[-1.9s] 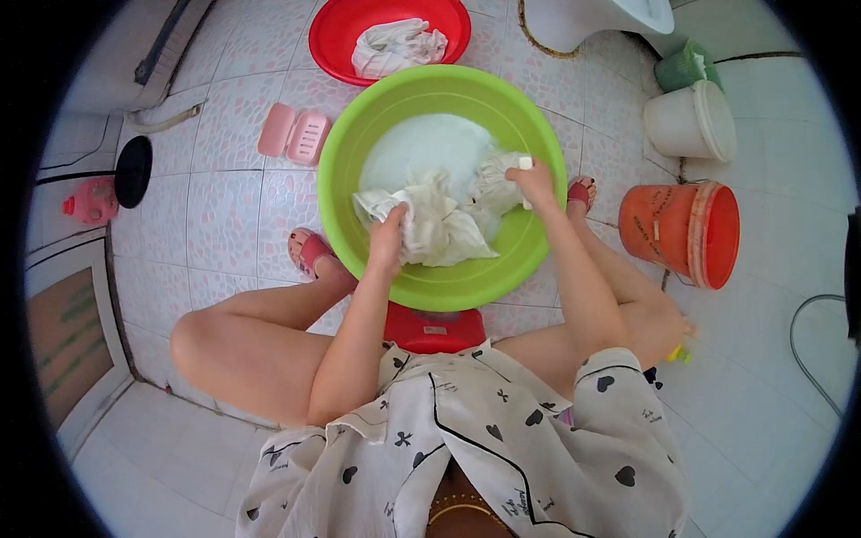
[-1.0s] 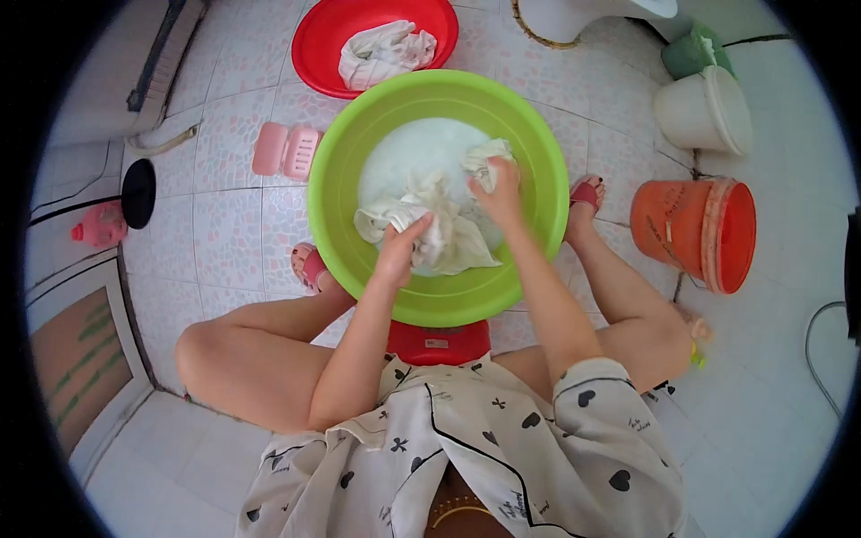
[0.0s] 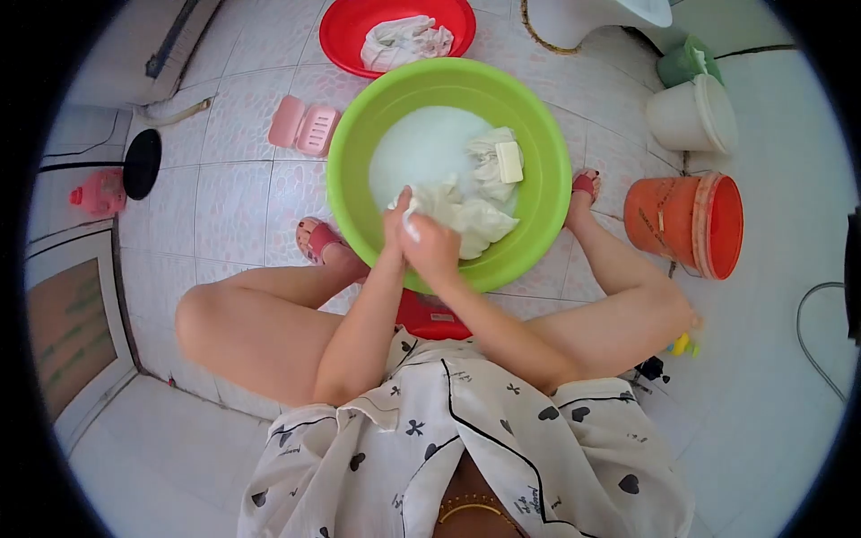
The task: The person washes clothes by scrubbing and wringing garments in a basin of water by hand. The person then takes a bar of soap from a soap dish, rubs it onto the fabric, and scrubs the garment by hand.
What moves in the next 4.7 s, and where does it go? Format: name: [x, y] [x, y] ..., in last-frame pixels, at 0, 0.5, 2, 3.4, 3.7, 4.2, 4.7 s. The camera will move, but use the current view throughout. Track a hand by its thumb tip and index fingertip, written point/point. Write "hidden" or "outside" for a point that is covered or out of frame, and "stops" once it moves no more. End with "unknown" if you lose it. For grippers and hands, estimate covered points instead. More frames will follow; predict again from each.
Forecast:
white bar of soap: [509, 161] [509, 161] [461, 158] [467, 164] [463, 165] [460, 169] [457, 178]
left hand: [405, 189]/[417, 197] [414, 185]/[432, 194] [472, 171]/[454, 124] [458, 179]/[460, 124] [461, 183]/[458, 123] [456, 172]/[457, 128] [434, 139]/[452, 135]
right hand: [403, 224]/[413, 226] [403, 229]/[410, 236] [447, 192]/[467, 127] [443, 194]/[474, 126] [440, 194]/[472, 125] [439, 198]/[470, 129] [444, 205]/[465, 135]

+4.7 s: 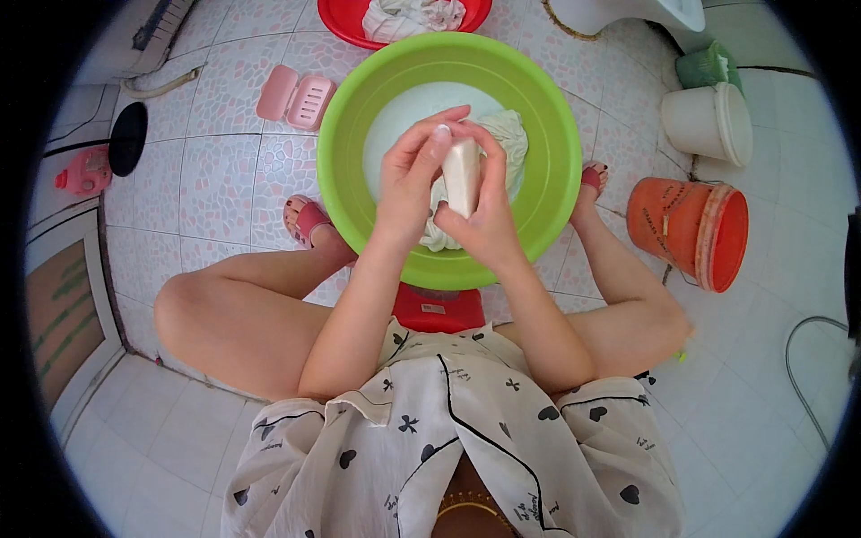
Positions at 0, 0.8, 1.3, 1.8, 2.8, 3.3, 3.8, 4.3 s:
white bar of soap: [463, 175] [513, 140] stops
left hand: [441, 132]/[462, 127] [402, 130]/[406, 132] [404, 129]/[408, 127] [395, 119]/[406, 119] [428, 123]/[439, 125] [456, 189]/[454, 155] [481, 229]/[484, 183] [452, 197]/[447, 187]
right hand: [445, 206]/[477, 127] [506, 149]/[533, 129] [447, 143]/[449, 131] [407, 118]/[401, 115] [435, 123]/[440, 98] [457, 167]/[455, 155] [527, 161]/[467, 149] [471, 199]/[460, 190]

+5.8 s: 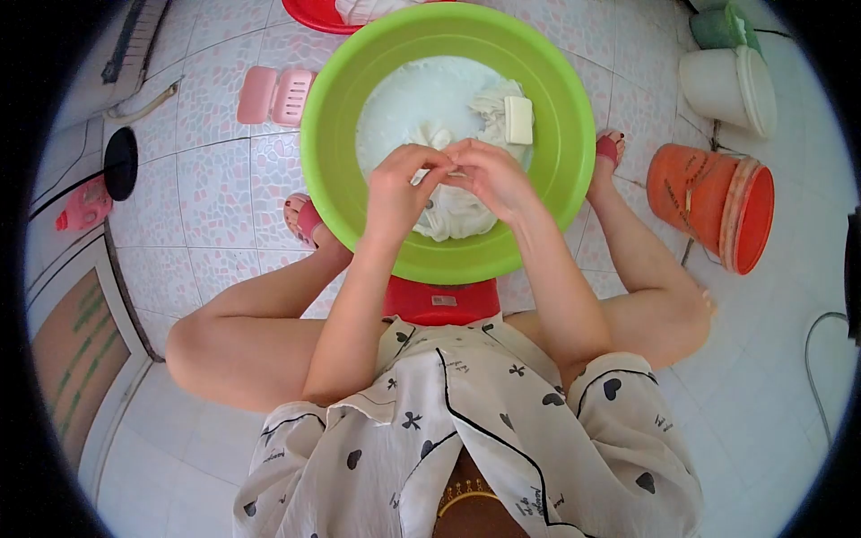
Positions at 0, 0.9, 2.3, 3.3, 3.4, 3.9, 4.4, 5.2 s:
wet white garment: [451, 206] [445, 183] [437, 210] [437, 202] [438, 201] [449, 207] [429, 198] [424, 201]
left hand: [439, 168]/[443, 162] [427, 197]/[439, 178] [425, 175]/[449, 179] [386, 166]/[409, 175] [393, 172]/[414, 182] [447, 204]/[450, 195] [393, 208]/[414, 179] [381, 175]/[411, 174]
right hand: [458, 150]/[453, 152] [468, 216]/[472, 184] [430, 180]/[436, 187] [390, 250]/[394, 252] [390, 244]/[395, 247] [458, 151]/[460, 167] [474, 207]/[476, 167] [413, 244]/[416, 224]

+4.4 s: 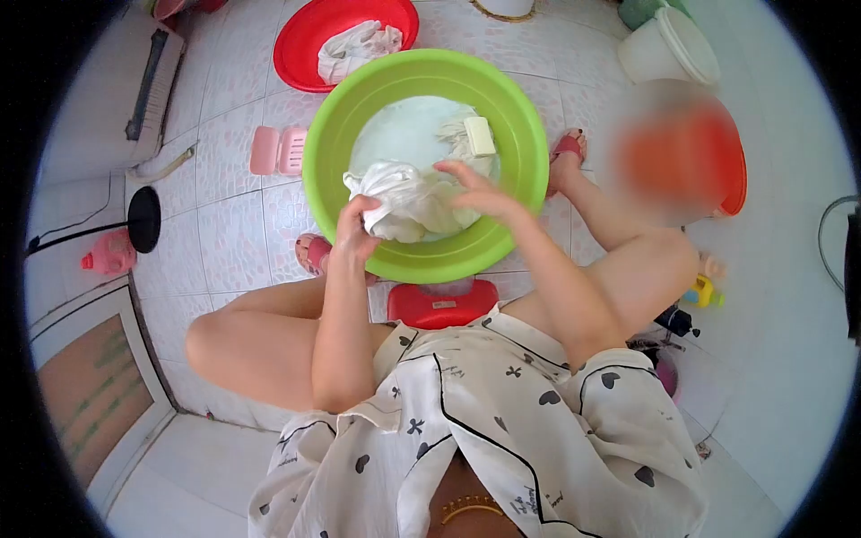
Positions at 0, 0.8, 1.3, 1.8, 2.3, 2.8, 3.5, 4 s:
wet white garment: [408, 199] [406, 206] [415, 213] [431, 216] [414, 198] [416, 205] [409, 214] [402, 207]
left hand: [374, 199]/[390, 181] [367, 186]/[391, 185] [402, 194]/[420, 190] [418, 202]/[433, 198] [393, 205]/[391, 179] [359, 195]/[371, 181] [378, 194]/[389, 209] [381, 176]/[393, 183]
right hand: [445, 199]/[441, 168] [395, 229]/[396, 214] [418, 182]/[423, 189] [435, 182]/[435, 189] [448, 209]/[436, 171] [440, 185]/[431, 164] [367, 255]/[374, 243] [371, 244]/[379, 241]

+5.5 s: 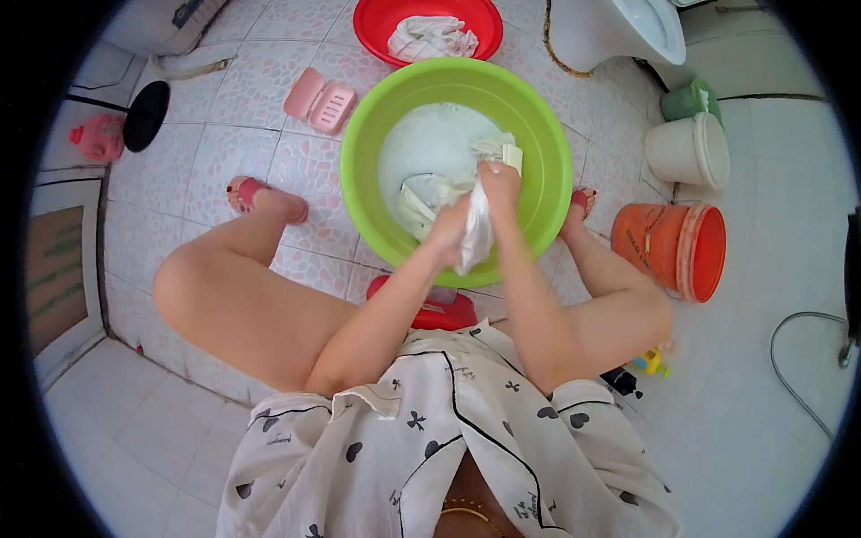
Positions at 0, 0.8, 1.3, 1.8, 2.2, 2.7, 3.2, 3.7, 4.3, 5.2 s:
wet white garment: [464, 219] [464, 210] [451, 205] [454, 210] [470, 220] [460, 210] [457, 203] [452, 217] [456, 219] [444, 204]
left hand: [464, 189]/[480, 193] [452, 167]/[451, 165] [439, 160]/[443, 144] [430, 175]/[441, 157] [453, 221]/[463, 204] [445, 190]/[438, 190] [425, 157]/[421, 173] [452, 182]/[465, 185] [462, 181]/[473, 185] [431, 169]/[443, 181]
right hand: [479, 160]/[480, 175] [489, 168]/[492, 184] [482, 227]/[488, 213] [504, 220]/[510, 210] [518, 208]/[515, 198] [486, 214]/[486, 207] [480, 198]/[486, 179] [458, 172]/[464, 189] [468, 164]/[468, 184] [418, 223]/[424, 235]

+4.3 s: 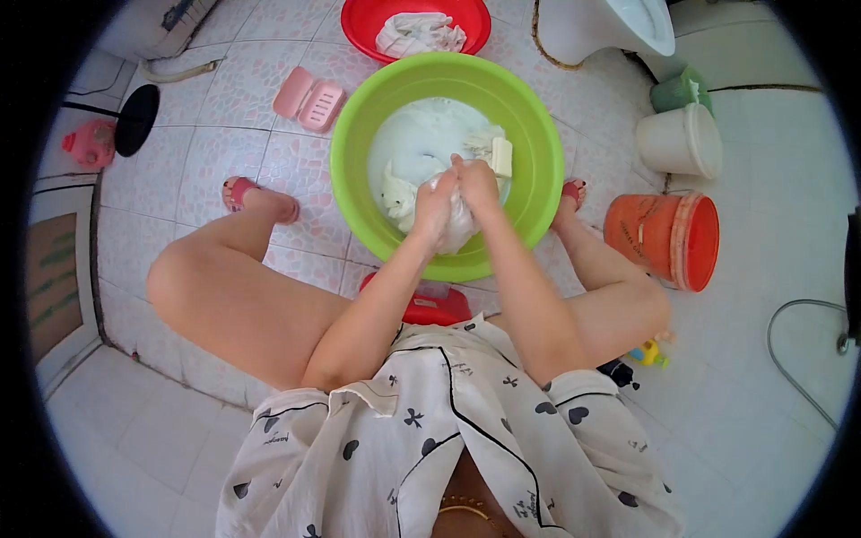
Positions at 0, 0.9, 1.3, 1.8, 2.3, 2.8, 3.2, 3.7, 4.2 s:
wet white garment: [447, 211] [434, 196] [449, 217] [457, 219] [438, 193] [437, 193] [458, 210] [452, 204] [441, 208]
left hand: [452, 172]/[463, 177] [421, 162]/[433, 173] [455, 175]/[470, 184] [458, 175]/[471, 183] [432, 169]/[443, 181] [424, 165]/[434, 171] [451, 170]/[465, 178] [443, 163]/[442, 172] [437, 154]/[445, 172]
right hand: [458, 157]/[459, 177] [408, 215]/[415, 228] [463, 160]/[462, 185] [467, 157]/[466, 178] [420, 202]/[430, 215] [418, 210]/[425, 223] [467, 151]/[464, 168] [498, 173]/[492, 176] [442, 180]/[438, 186]

